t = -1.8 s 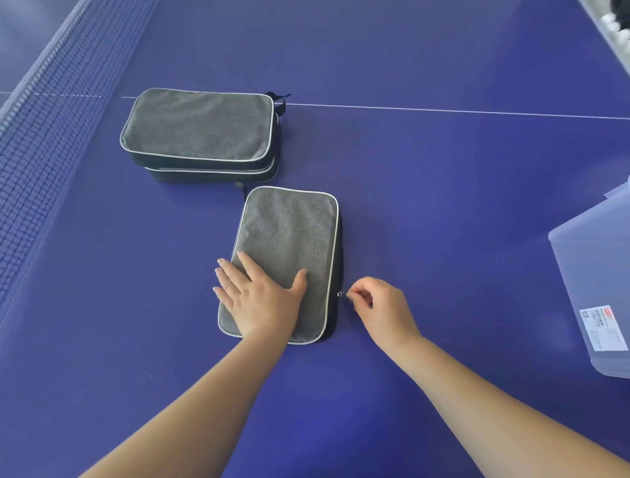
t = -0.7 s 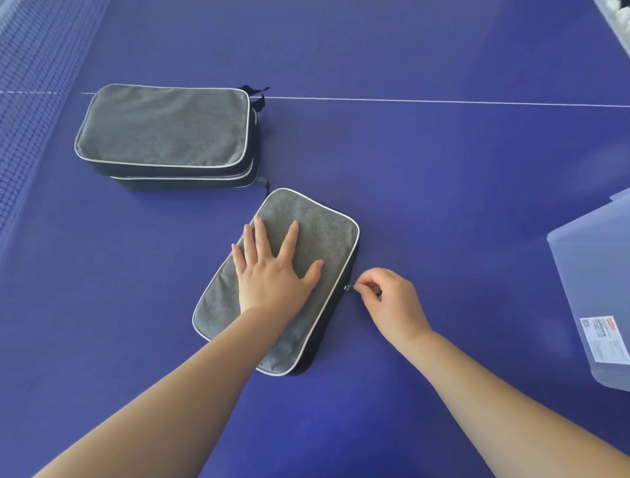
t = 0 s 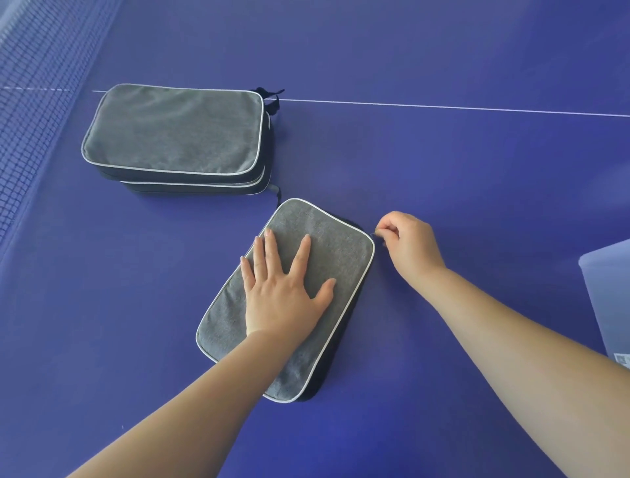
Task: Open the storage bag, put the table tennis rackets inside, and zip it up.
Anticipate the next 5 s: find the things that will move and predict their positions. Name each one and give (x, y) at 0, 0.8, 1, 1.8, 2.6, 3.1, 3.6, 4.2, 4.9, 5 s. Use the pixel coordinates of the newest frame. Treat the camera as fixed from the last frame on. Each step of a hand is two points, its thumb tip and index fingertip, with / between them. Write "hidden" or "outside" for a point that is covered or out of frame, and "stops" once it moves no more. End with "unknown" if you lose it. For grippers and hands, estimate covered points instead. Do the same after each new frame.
gray zippered racket bag: (287, 298) (299, 300) (301, 300) (292, 289) (293, 300) (282, 284) (203, 278) (195, 284) (159, 274) (159, 274)
left hand: (331, 276)/(305, 234) (330, 276)/(305, 233) (330, 277)/(304, 234) (244, 347)/(196, 310) (253, 368)/(201, 318) (224, 367)/(182, 314) (87, 338)/(63, 279) (73, 325)/(62, 278) (325, 379)/(319, 322) (374, 402)/(366, 343)
right hand: (385, 230)/(381, 237) (312, 190)/(308, 196) (312, 190)/(308, 191) (323, 249)/(330, 207) (341, 324)/(355, 261) (331, 326)/(350, 258) (204, 350)/(245, 278) (191, 344)/(231, 284) (502, 448)/(525, 393) outside/(576, 419)

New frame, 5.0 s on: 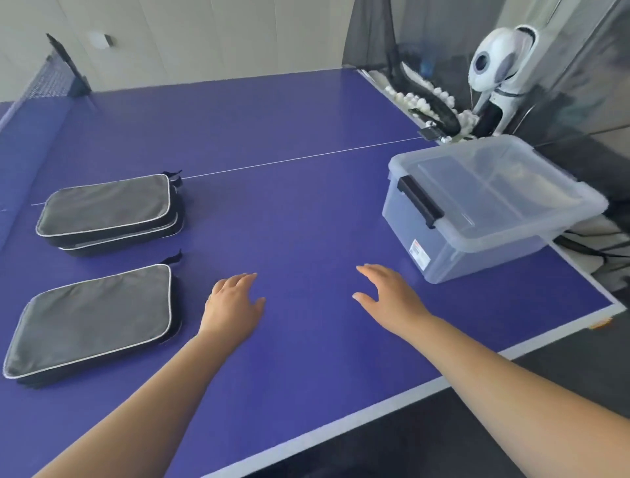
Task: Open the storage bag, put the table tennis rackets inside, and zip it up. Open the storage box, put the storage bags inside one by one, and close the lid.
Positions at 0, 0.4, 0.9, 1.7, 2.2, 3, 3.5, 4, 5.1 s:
clear plastic box lid: (495, 187) (495, 187) (495, 187) (495, 187) (495, 187) (495, 187) (495, 187) (495, 187) (483, 185)
left hand: (261, 295)/(250, 269) (323, 271)/(312, 246) (380, 215)/(370, 199) (435, 193)/(418, 198) (433, 194)/(420, 202) (469, 175)/(456, 164) (526, 184)/(501, 162) (507, 180)/(483, 159) (437, 182)/(418, 167)
right hand: (356, 290)/(360, 263) (400, 259)/(399, 230) (450, 200)/(452, 174) (439, 190)/(416, 177) (437, 190)/(418, 176) (471, 172)/(461, 161) (539, 163)/(540, 151) (528, 158)/(529, 156) (532, 170)/(531, 160)

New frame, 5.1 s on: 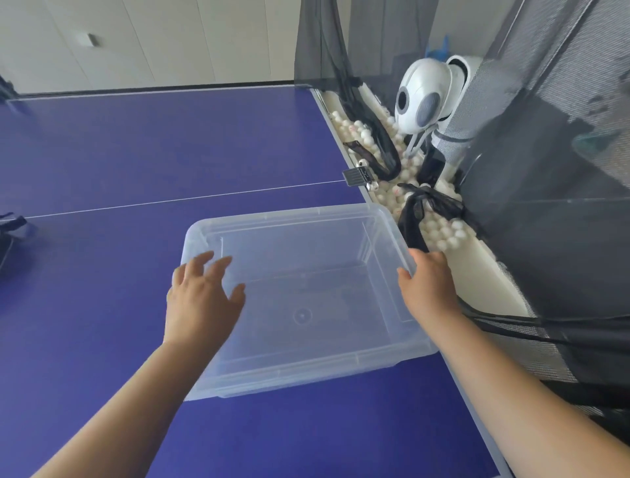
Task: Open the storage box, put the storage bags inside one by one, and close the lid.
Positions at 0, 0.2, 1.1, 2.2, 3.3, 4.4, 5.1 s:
clear plastic box lid: (305, 294) (304, 295) (271, 283) (9, 233) (123, 227) (130, 229) (130, 229)
left hand: (240, 284)/(225, 257) (210, 303)/(179, 283) (135, 302)/(141, 283) outside (74, 253)/(67, 230) outside outside
right hand: (404, 267)/(411, 249) (408, 264)/(415, 262) (396, 243)/(401, 248) (125, 218)/(162, 205) (178, 225)/(207, 209) outside outside

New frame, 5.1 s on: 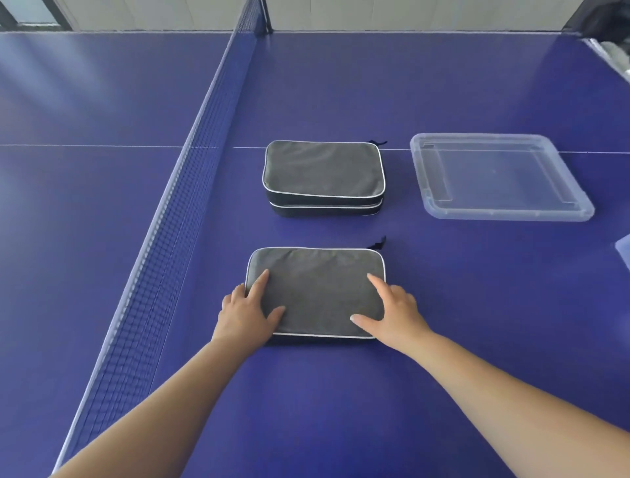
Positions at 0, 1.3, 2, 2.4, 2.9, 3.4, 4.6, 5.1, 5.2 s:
gray zippered racket bag: (315, 293) (462, 267) outside outside outside outside outside stops
left hand: (282, 305)/(262, 269) (444, 273)/(412, 218) outside outside outside outside outside outside outside/(614, 264)
right hand: (353, 313)/(371, 273) (562, 275)/(588, 242) outside outside outside outside outside outside outside

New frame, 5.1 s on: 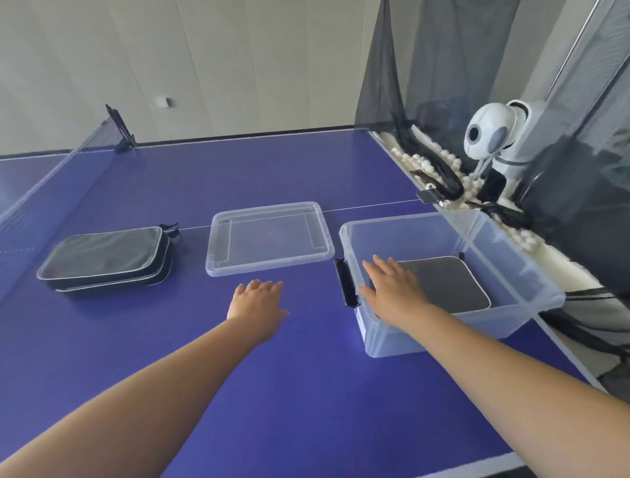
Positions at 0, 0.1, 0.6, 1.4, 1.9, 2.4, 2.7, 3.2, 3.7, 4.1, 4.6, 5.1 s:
gray zippered racket bag: (103, 254) (103, 254) (103, 254) (103, 254) (127, 260) (131, 259) (128, 256) (134, 274) (207, 294) (318, 307) (410, 275) (431, 260)
left hand: (288, 306)/(280, 277) (264, 320)/(255, 290) (139, 372)/(130, 337) (14, 319)/(5, 289) (59, 261)/(41, 248) (72, 257)/(55, 241) (60, 257)/(42, 237) (39, 279)/(30, 248) (113, 305)/(104, 266) (251, 325)/(232, 284) (367, 281)/(348, 243) (412, 267)/(390, 237)
right hand: (360, 282)/(366, 258) (335, 289)/(342, 263) (234, 328)/(243, 301) (112, 300)/(139, 275) (125, 255)/(152, 236) (126, 252)/(154, 229) (123, 248)/(149, 225) (119, 280)/(158, 256) (209, 306)/(247, 276) (356, 321)/(380, 286) (464, 274)/(488, 249) (481, 250)/(487, 230)

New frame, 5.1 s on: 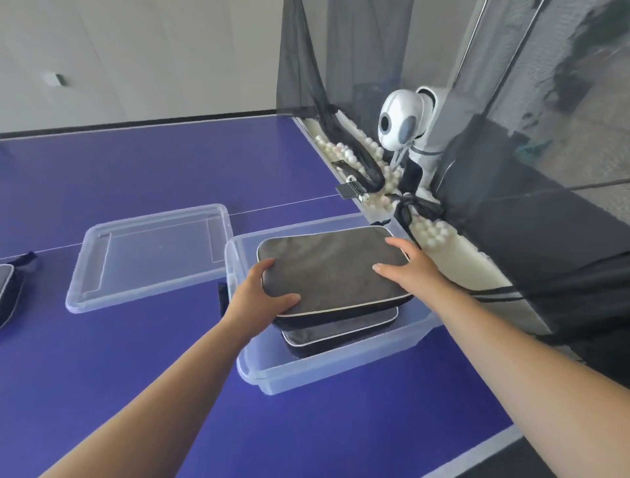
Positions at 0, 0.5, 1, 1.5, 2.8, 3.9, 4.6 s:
gray zippered racket bag: (335, 272) (333, 293) (332, 297) (334, 285) (334, 285) hidden hidden
gray zippered racket bag: (7, 291) (7, 291) (7, 291) (7, 291) (7, 291) (7, 291) outside
left hand: (297, 293)/(274, 257) (313, 319)/(287, 283) (309, 312)/(285, 279) (267, 308)/(261, 275) outside outside outside
right hand: (376, 264)/(384, 239) (366, 285)/(369, 258) (361, 292)/(366, 261) (322, 288)/(337, 267) outside outside/(7, 271) outside

